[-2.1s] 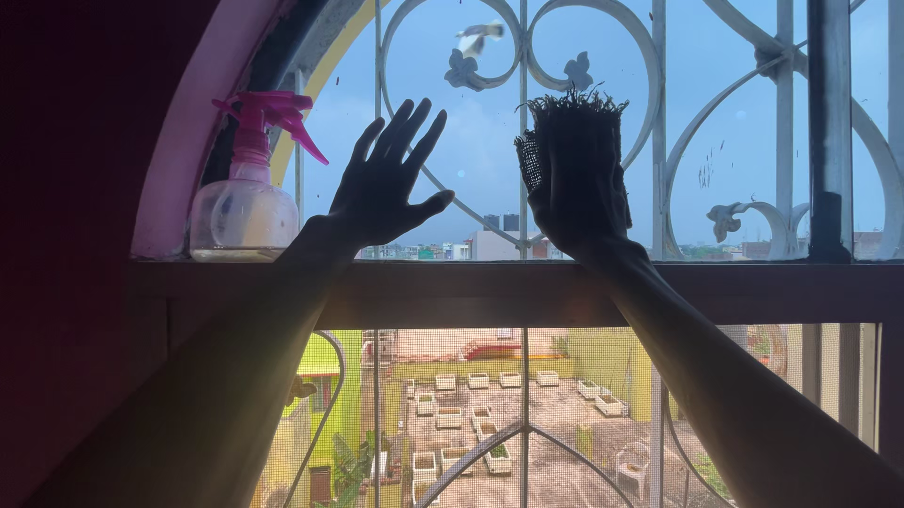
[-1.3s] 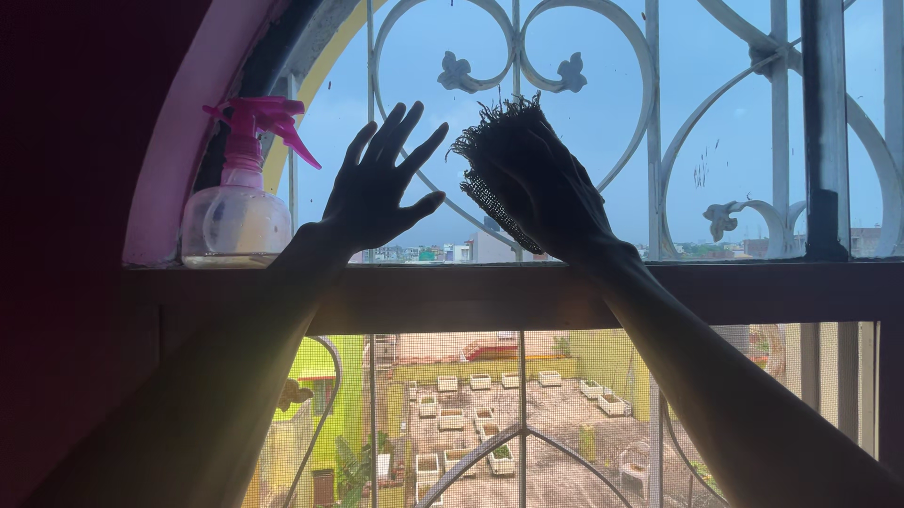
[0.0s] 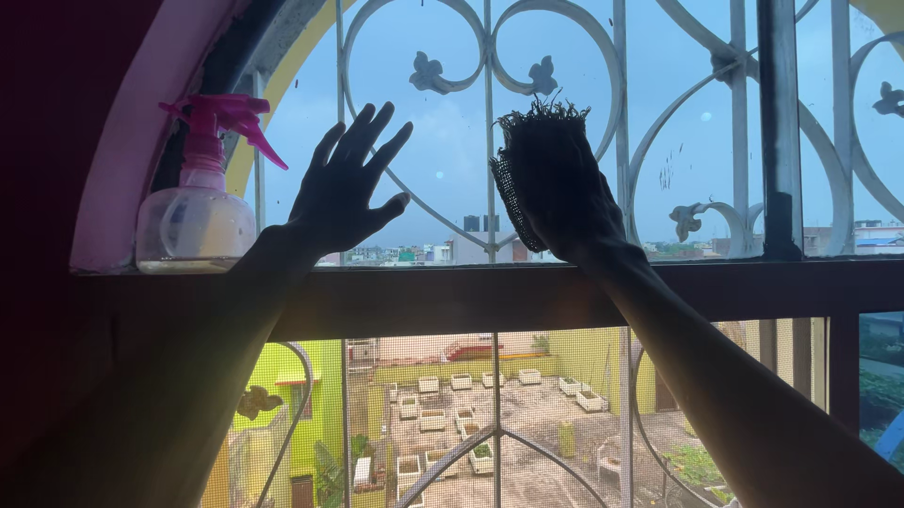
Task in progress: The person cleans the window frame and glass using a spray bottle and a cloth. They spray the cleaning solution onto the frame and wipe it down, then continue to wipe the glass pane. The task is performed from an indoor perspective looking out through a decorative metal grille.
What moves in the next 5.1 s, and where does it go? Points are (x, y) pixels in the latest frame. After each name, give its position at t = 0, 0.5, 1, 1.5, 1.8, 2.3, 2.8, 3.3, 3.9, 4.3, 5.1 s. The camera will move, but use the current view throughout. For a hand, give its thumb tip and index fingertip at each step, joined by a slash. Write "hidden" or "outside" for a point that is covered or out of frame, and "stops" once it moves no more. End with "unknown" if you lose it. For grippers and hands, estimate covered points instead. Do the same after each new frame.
dark frayed mesh cloth: (542, 169) (571, 168) (607, 172) (617, 177) (593, 173) (529, 188) (541, 181) (587, 173) (546, 174) (565, 162) (639, 172)
left hand: (406, 200)/(407, 125) (408, 204)/(408, 127) (409, 202)/(410, 126) (409, 201)/(409, 125) (409, 203)/(410, 127) (411, 205)/(412, 131) (412, 205)/(413, 132) (416, 217)/(411, 134) (425, 241)/(409, 137) (423, 234)/(406, 135) (413, 216)/(410, 135)
right hand: (523, 180)/(518, 136) (542, 155)/(554, 135) (570, 166)/(606, 132) (576, 176)/(624, 131) (557, 172)/(571, 137) (505, 199)/(494, 165) (521, 194)/(523, 140) (562, 184)/(590, 128) (525, 202)/(553, 122) (535, 184)/(565, 114) (600, 172)/(649, 130)

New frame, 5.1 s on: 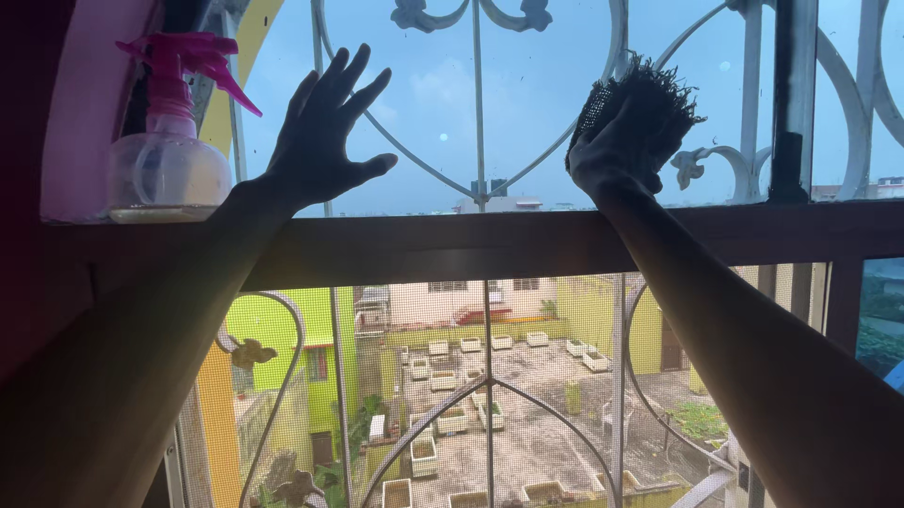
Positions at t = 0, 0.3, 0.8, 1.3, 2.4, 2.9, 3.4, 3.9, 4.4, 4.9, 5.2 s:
dark frayed mesh cloth: (633, 116) (620, 111) (527, 113) (506, 127) (544, 105) (619, 116) (602, 103) (519, 115) (519, 118) (507, 124) (505, 125)
left hand: (394, 164)/(386, 73) (386, 155)/(386, 75) (382, 155)/(384, 74) (381, 160)/(381, 80) (380, 159)/(382, 79) (393, 177)/(383, 80) (395, 184)/(384, 78) stops
right hand: (592, 117)/(645, 69) (576, 126)/(615, 66) (495, 144)/(493, 75) (488, 159)/(475, 90) (525, 134)/(534, 68) (581, 124)/(636, 74) (570, 109)/(585, 61) (491, 134)/(479, 80) (498, 142)/(476, 89) (500, 149)/(468, 98) (505, 157)/(467, 112)

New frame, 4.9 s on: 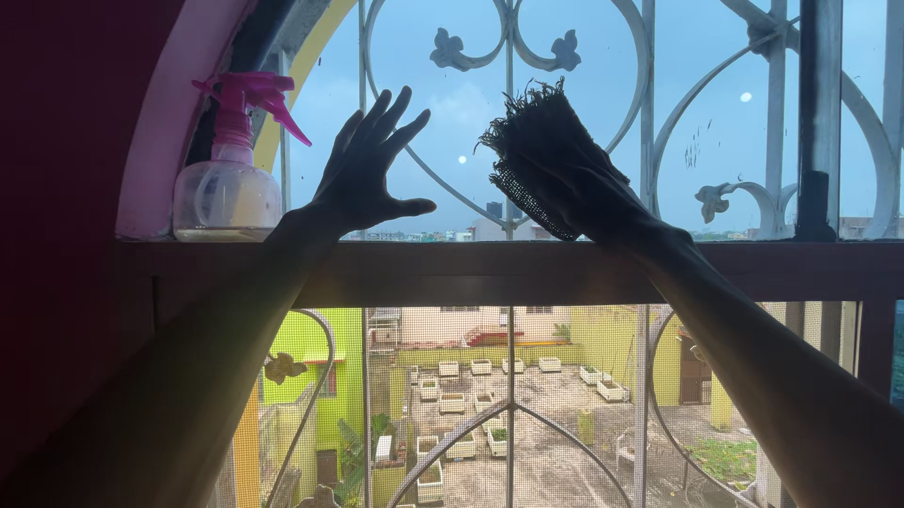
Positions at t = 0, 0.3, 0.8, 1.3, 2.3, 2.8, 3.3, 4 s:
dark frayed mesh cloth: (542, 155) (541, 156) (526, 160) (517, 153) (489, 135) (523, 130) (517, 149) (595, 134)
right hand: (535, 179)/(506, 132) (540, 186)/(505, 144) (509, 180)/(487, 147) (493, 155)/(472, 139) (483, 166)/(467, 110) (501, 142)/(496, 101) (496, 159)/(485, 115) (559, 153)/(585, 97)

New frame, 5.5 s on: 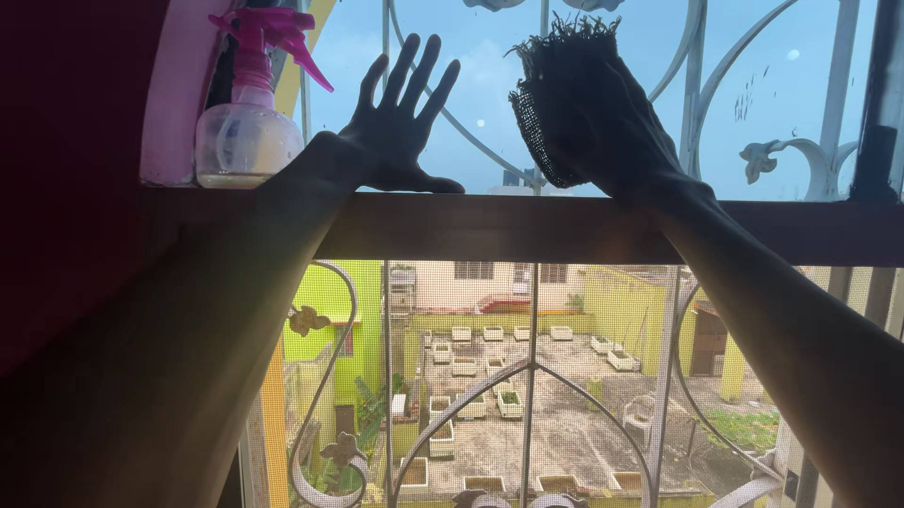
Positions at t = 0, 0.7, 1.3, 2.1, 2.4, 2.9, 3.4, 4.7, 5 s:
dark frayed mesh cloth: (571, 99) hidden hidden (576, 104) (604, 99) (564, 117) (658, 93) (646, 72) (565, 96)
left hand: (458, 193)/(450, 65) (445, 203)/(452, 73) (438, 199)/(445, 68) (441, 206)/(446, 75) (443, 206)/(446, 78) (448, 203)/(447, 76) (446, 205)/(448, 77) (458, 201)/(451, 77) unknown

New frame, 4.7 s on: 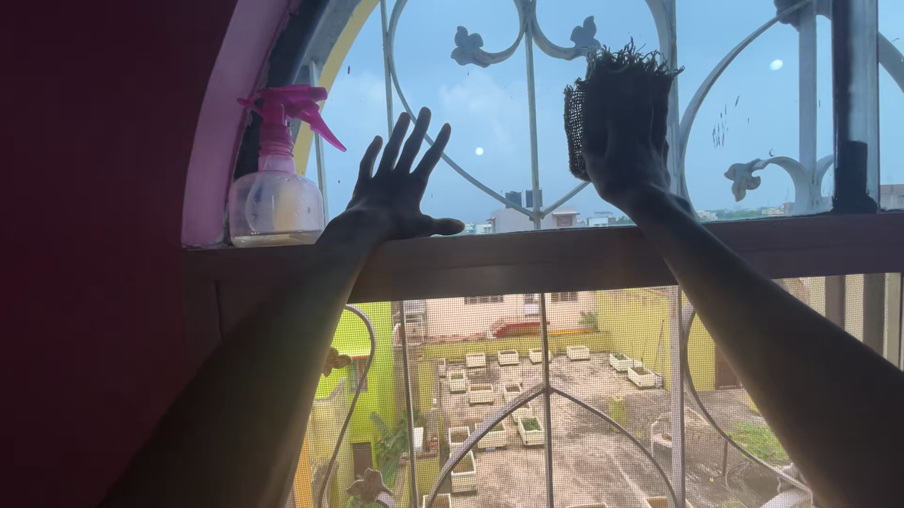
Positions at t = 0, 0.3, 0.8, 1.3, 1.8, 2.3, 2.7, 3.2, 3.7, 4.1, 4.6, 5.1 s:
dark frayed mesh cloth: (619, 110) (546, 138) (575, 124) (610, 127) (676, 123) (590, 139) (601, 132) (673, 127) (575, 154) (629, 138) (586, 148) (657, 139)
right hand: (584, 111)/(603, 58) (525, 155)/(515, 112) (557, 146)/(554, 89) (595, 149)/(599, 79) (643, 129)/(686, 89) (567, 159)/(555, 117) (584, 157)/(587, 95) (642, 127)/(673, 80) (555, 173)/(543, 130) (608, 150)/(619, 95) (570, 163)/(562, 116) (628, 159)/(674, 91)

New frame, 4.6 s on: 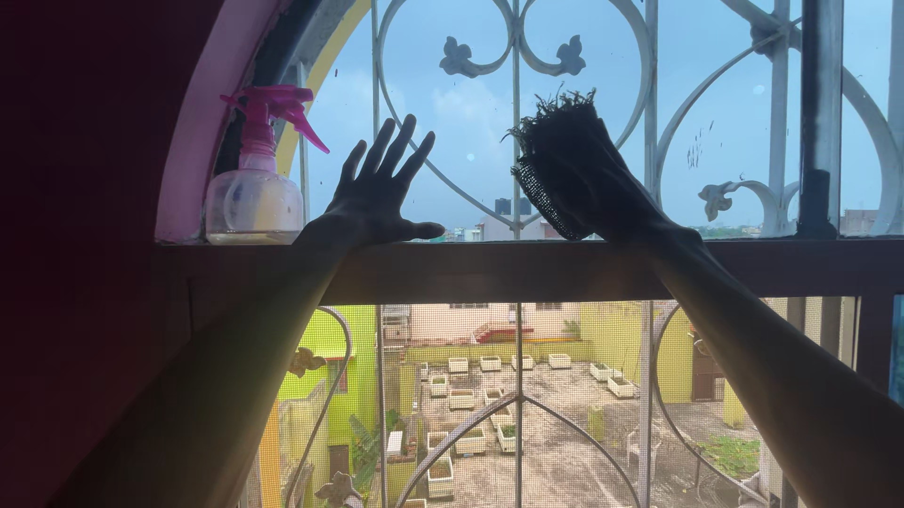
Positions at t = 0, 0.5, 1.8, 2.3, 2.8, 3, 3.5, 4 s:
dark frayed mesh cloth: (565, 161) (633, 154) (557, 128) (549, 251) (604, 249) (572, 269) (559, 263) (626, 261)
left hand: (442, 239)/(430, 134) (442, 240)/(434, 141) (458, 177)/(434, 91) (483, 289)/(477, 219) (473, 299)/(463, 233) (471, 302)/(454, 244) (484, 293)/(462, 251) (475, 289)/(456, 249)
right hand: (549, 174)/(542, 129) (605, 172)/(649, 110) (582, 171)/(521, 129) (551, 289)/(526, 224) (573, 259)/(589, 225) (538, 268)/(558, 234) (535, 269)/(545, 233) (599, 256)/(609, 229)

